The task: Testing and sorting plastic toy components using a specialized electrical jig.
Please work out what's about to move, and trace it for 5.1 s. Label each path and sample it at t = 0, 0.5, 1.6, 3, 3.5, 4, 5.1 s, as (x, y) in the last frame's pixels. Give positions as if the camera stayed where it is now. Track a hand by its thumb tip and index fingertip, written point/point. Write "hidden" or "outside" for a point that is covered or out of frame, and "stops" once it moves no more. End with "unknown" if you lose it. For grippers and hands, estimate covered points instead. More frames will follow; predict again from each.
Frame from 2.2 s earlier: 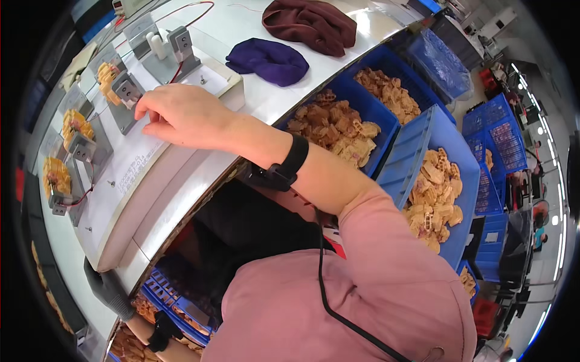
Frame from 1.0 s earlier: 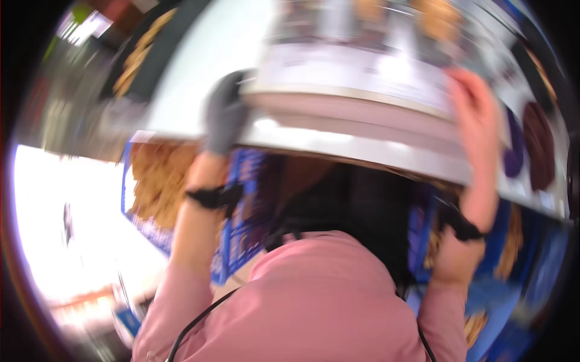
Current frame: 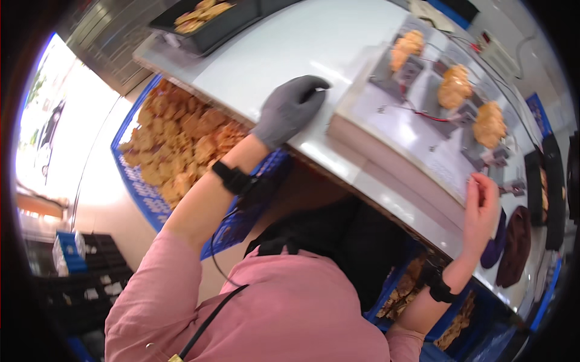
left hand: (320, 95)/(323, 86) (364, 106)/(366, 92) (337, 79)/(341, 72) (336, 75)/(336, 66) (353, 105)/(355, 96) (365, 111)/(366, 104) (371, 108)/(367, 103)
right hand: (473, 182)/(475, 178) (464, 183)/(469, 182) (400, 127)/(414, 124) (399, 123)/(410, 124) (419, 148)/(429, 149) (422, 149)/(429, 150) unknown

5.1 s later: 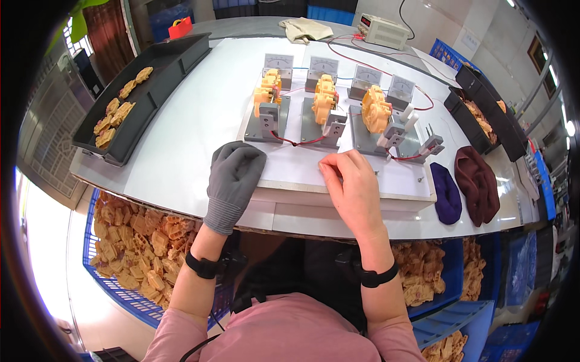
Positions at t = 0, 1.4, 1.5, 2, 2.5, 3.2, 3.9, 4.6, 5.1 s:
left hand: (259, 160)/(255, 157) (257, 159)/(254, 155) (257, 158)/(255, 154) (260, 158)/(258, 155) (258, 159)/(256, 154) (260, 159)/(257, 155) (259, 160)/(256, 156) (260, 158)/(257, 154) (248, 165)/(247, 156)

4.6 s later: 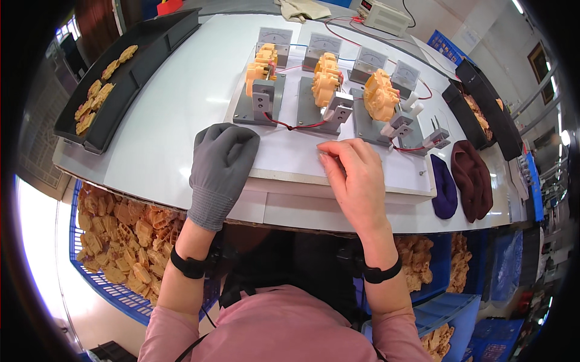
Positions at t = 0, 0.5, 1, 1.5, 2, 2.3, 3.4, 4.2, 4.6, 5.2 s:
left hand: (250, 143)/(247, 138) (236, 150)/(235, 140) (228, 151)/(231, 143) (229, 152)/(229, 146) (227, 152)/(227, 142) (238, 153)/(236, 144) (255, 43)/(251, 52) (276, 31)/(263, 55) (229, 49)/(223, 65) (228, 67)/(229, 75)
right hand: (324, 159)/(326, 151) (317, 160)/(322, 154) (315, 161)/(322, 157) (314, 160)/(322, 155) (316, 159)/(321, 153) (318, 162)/(323, 155) (261, 123)/(274, 95) (244, 138)/(264, 93) (248, 140)/(253, 136) (248, 141)/(253, 139)

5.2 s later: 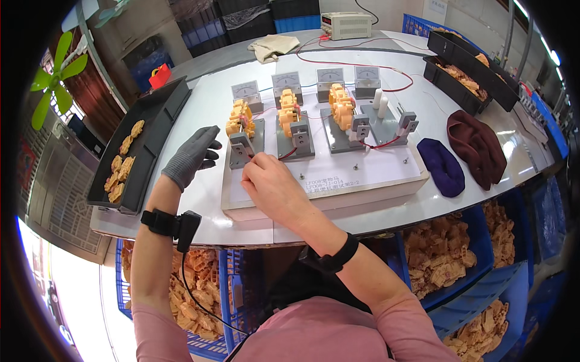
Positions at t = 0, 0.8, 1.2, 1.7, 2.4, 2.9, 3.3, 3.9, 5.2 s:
yellow plastic toy gearbox: (239, 119) (239, 119) (239, 119) (239, 119) (248, 147) (486, 238) hidden hidden hidden
left hand: (215, 128)/(221, 132) (216, 123)/(221, 126) (217, 122)/(222, 128) (222, 111)/(227, 118) (256, 166)/(263, 145) (225, 184)/(223, 163) (216, 199)/(209, 181) (223, 199)/(221, 184) (236, 139)/(230, 111)
right hand: (246, 180)/(249, 178) (245, 182)/(248, 175) (247, 181)/(250, 177) (240, 168)/(251, 144) (264, 186)/(276, 142) (490, 239)/(484, 242) (493, 223)/(490, 221) (309, 181)/(310, 176) (296, 161)/(305, 130)

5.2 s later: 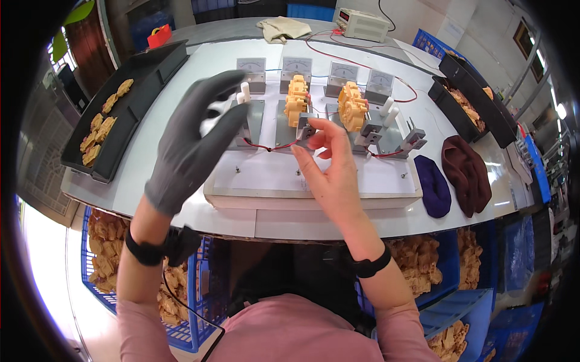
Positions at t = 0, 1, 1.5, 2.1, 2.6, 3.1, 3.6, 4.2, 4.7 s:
yellow plastic toy gearbox: (296, 100) (343, 236) hidden hidden hidden hidden hidden hidden hidden
left hand: (237, 117)/(236, 85) (322, 256)/(357, 204) (178, 182)/(177, 165) (189, 188)/(190, 171) (191, 188)/(192, 173) stops
right hand: (296, 154)/(314, 123) (355, 243)/(354, 210) (477, 255)/(481, 253) (356, 175)/(361, 171) stops

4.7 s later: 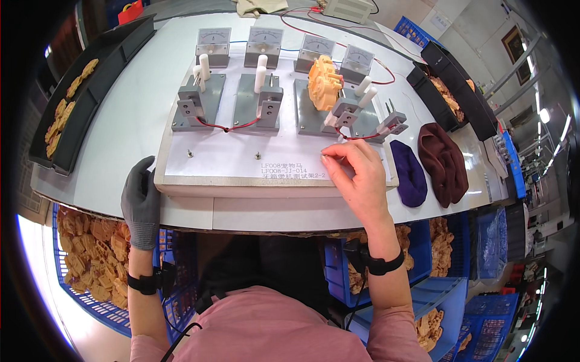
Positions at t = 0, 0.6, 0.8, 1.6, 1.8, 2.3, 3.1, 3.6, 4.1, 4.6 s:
yellow plastic toy gearbox: (324, 83) (324, 83) (324, 83) (324, 83) (324, 83) (324, 83) (324, 83) (347, 81) (364, 262) (379, 251)
left hand: (151, 177)/(149, 160) (151, 178)/(150, 161) (150, 177)/(150, 161) (152, 178)/(150, 160) (152, 178)/(150, 161) (151, 178)/(150, 160) (288, 101)/(333, 63) (312, 88)/(355, 69) (177, 282)/(177, 262) (143, 225)/(131, 206)
right hand: (326, 161)/(330, 156) (328, 159)/(330, 154) (328, 158)/(331, 153) (326, 156)/(330, 155) (327, 155)/(330, 155) (328, 157)/(332, 153) (325, 133)/(337, 111) (329, 137)/(370, 100) (369, 270)/(371, 258) (371, 253)/(375, 249)

